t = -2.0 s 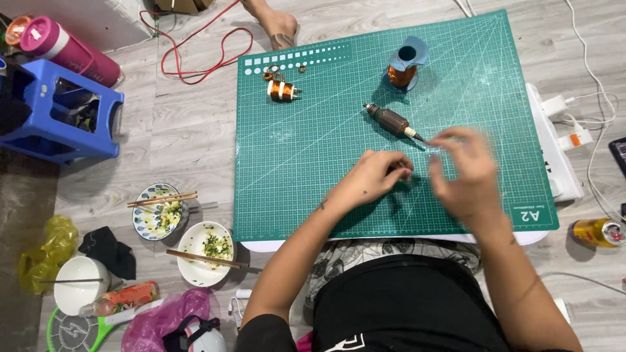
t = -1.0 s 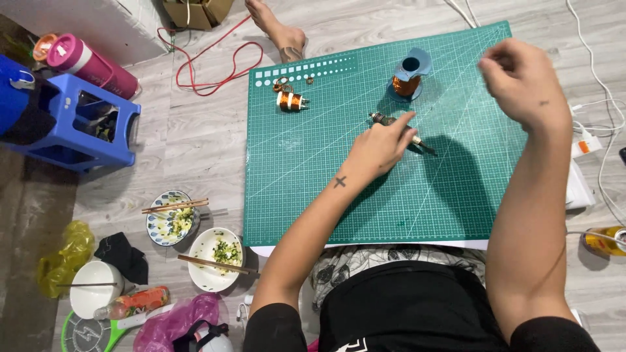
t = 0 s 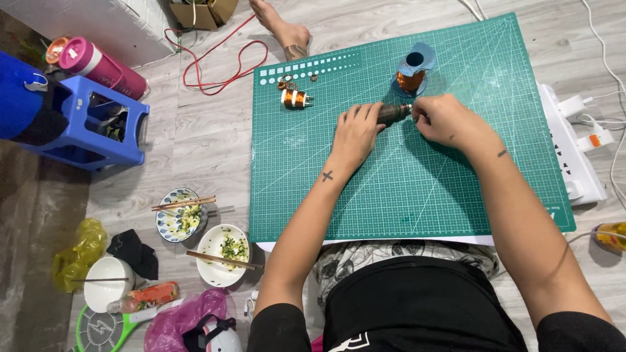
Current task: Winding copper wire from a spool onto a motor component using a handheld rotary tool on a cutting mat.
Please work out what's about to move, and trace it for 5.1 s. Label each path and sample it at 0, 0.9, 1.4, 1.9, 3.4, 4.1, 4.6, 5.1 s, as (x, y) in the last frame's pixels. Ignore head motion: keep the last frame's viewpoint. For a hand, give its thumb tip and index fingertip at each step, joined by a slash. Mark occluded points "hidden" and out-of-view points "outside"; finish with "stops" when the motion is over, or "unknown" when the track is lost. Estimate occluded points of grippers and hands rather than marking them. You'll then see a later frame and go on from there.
dark cylindrical motor armature: (389, 113) (369, 114) (371, 122) (395, 131) (392, 133) (392, 139) (362, 115) (369, 118)
left hand: (382, 123)/(379, 101) (370, 123)/(366, 105) (373, 132)/(371, 113) (388, 138)/(392, 112) (388, 136)/(391, 116) (385, 139)/(390, 122) (355, 125)/(358, 108) (373, 124)/(368, 111)
right hand: (422, 120)/(421, 119) (396, 113)/(394, 108) (390, 117)/(387, 112) (407, 105)/(403, 100) (402, 112)/(394, 110) (402, 109)/(397, 111) (379, 139)/(381, 144) (391, 132)/(395, 135)

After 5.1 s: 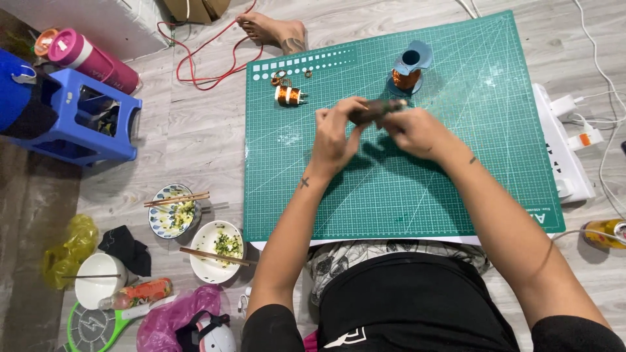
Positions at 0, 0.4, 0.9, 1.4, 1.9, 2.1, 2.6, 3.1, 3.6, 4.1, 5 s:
dark cylindrical motor armature: (366, 113) (372, 122) (386, 135) (382, 133) (371, 127) (358, 122) (336, 114) (332, 103) (337, 110) (306, 100) (320, 104)
left hand: (370, 120)/(365, 106) (360, 132)/(369, 111) (380, 139)/(386, 118) (373, 141)/(383, 115) (366, 141)/(370, 114) (355, 133)/(355, 110) (334, 119)/(331, 103) (335, 114)/(327, 94) (344, 110)/(346, 101) (318, 98)/(316, 96) (337, 112)/(332, 110)
right hand: (387, 127)/(391, 131) (384, 128)/(378, 125) (392, 110)/(388, 114) (391, 111)/(388, 114) (391, 108)/(391, 109) (388, 114)/(390, 113) (389, 121)/(395, 119) (387, 134)/(391, 123) (354, 138)/(353, 126) (377, 140)/(388, 145) (419, 150)/(434, 106)

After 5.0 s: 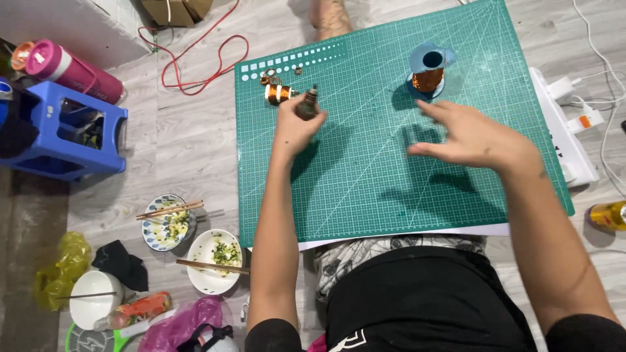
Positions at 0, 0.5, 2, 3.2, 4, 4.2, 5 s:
dark cylindrical motor armature: (307, 108) (335, 115) (342, 119) (368, 121) (376, 131) stops
left hand: (325, 116)/(319, 114) (358, 117)/(349, 121) (362, 121)/(353, 127) (366, 118)/(366, 100) (361, 123)/(372, 113) (363, 124)/(369, 117) (361, 128)/(363, 110)
right hand: (408, 150)/(422, 104) (367, 132)/(351, 105) (364, 138)/(356, 112) (376, 100)/(371, 101) (376, 112)/(372, 112) stops

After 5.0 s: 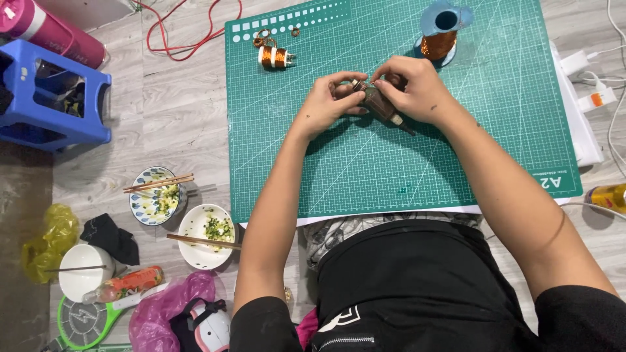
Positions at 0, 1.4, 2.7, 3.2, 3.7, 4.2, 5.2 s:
dark cylindrical motor armature: (378, 103) (351, 100) (375, 91) (358, 93) (380, 106) (358, 85) (357, 87)
left hand: (363, 98)/(366, 77) (348, 116)/(350, 92) (373, 103)/(379, 88) (359, 105)/(364, 90) (385, 116)/(393, 102) (364, 96)/(368, 80) (360, 98)/(365, 84)
right hand: (380, 85)/(377, 82) (381, 74)/(376, 76) (386, 83)/(377, 86) (380, 86)/(372, 87) (392, 76)/(384, 81) (385, 90)/(382, 99) (382, 96)/(375, 107)

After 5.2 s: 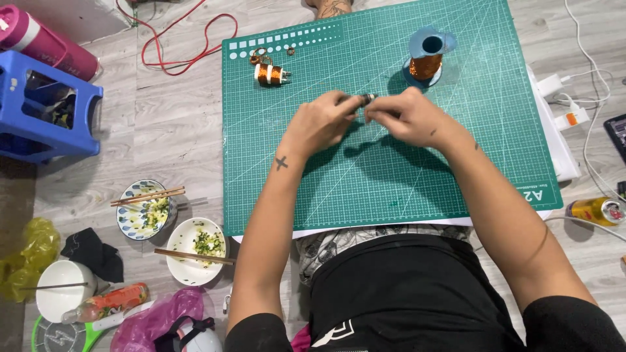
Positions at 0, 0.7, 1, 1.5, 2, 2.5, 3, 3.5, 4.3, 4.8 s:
dark cylindrical motor armature: (351, 103) (339, 96) (361, 113) (338, 95) (365, 128) (363, 121) (336, 92) (355, 124) (331, 96) (363, 126)
left hand: (353, 113)/(358, 100) (347, 104)/(346, 84) (357, 123)/(357, 102) (343, 105)/(340, 89) (369, 138)/(372, 111) (360, 126)/(369, 108) (344, 102)/(344, 78) (356, 136)/(363, 109) (339, 104)/(333, 85) (367, 137)/(373, 110)
right hand: (375, 110)/(368, 120) (371, 124)/(361, 129) (383, 92)/(375, 103) (370, 124)/(366, 131) (385, 93)/(373, 96) (384, 89)/(376, 91) (369, 115)/(360, 115) (384, 86)/(374, 90) (366, 111)/(360, 115) (385, 81)/(376, 86)

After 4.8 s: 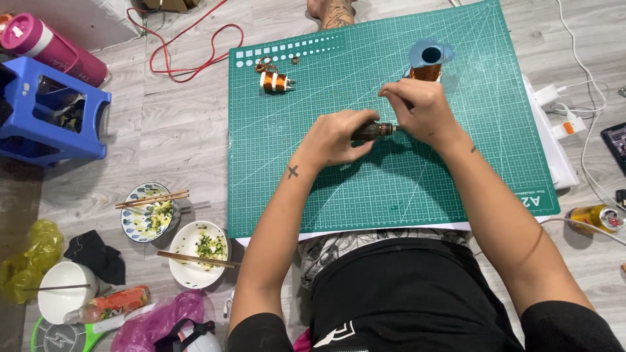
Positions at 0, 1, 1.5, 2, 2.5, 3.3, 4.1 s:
dark cylindrical motor armature: (365, 131) (329, 93) (327, 91) (329, 93) (321, 91) (318, 89) (311, 90)
left hand: (369, 142)/(375, 115) (341, 95)/(341, 77) (337, 91)/(337, 73) (342, 95)/(340, 76) (331, 87)/(331, 73) (329, 83)/(332, 76) (327, 87)/(317, 76)
right hand: (387, 88)/(378, 92) (390, 90)/(377, 83) (386, 91)/(377, 88) (383, 93)/(374, 90) (382, 93)/(371, 93) (380, 102)/(375, 100) (369, 115)/(367, 104)

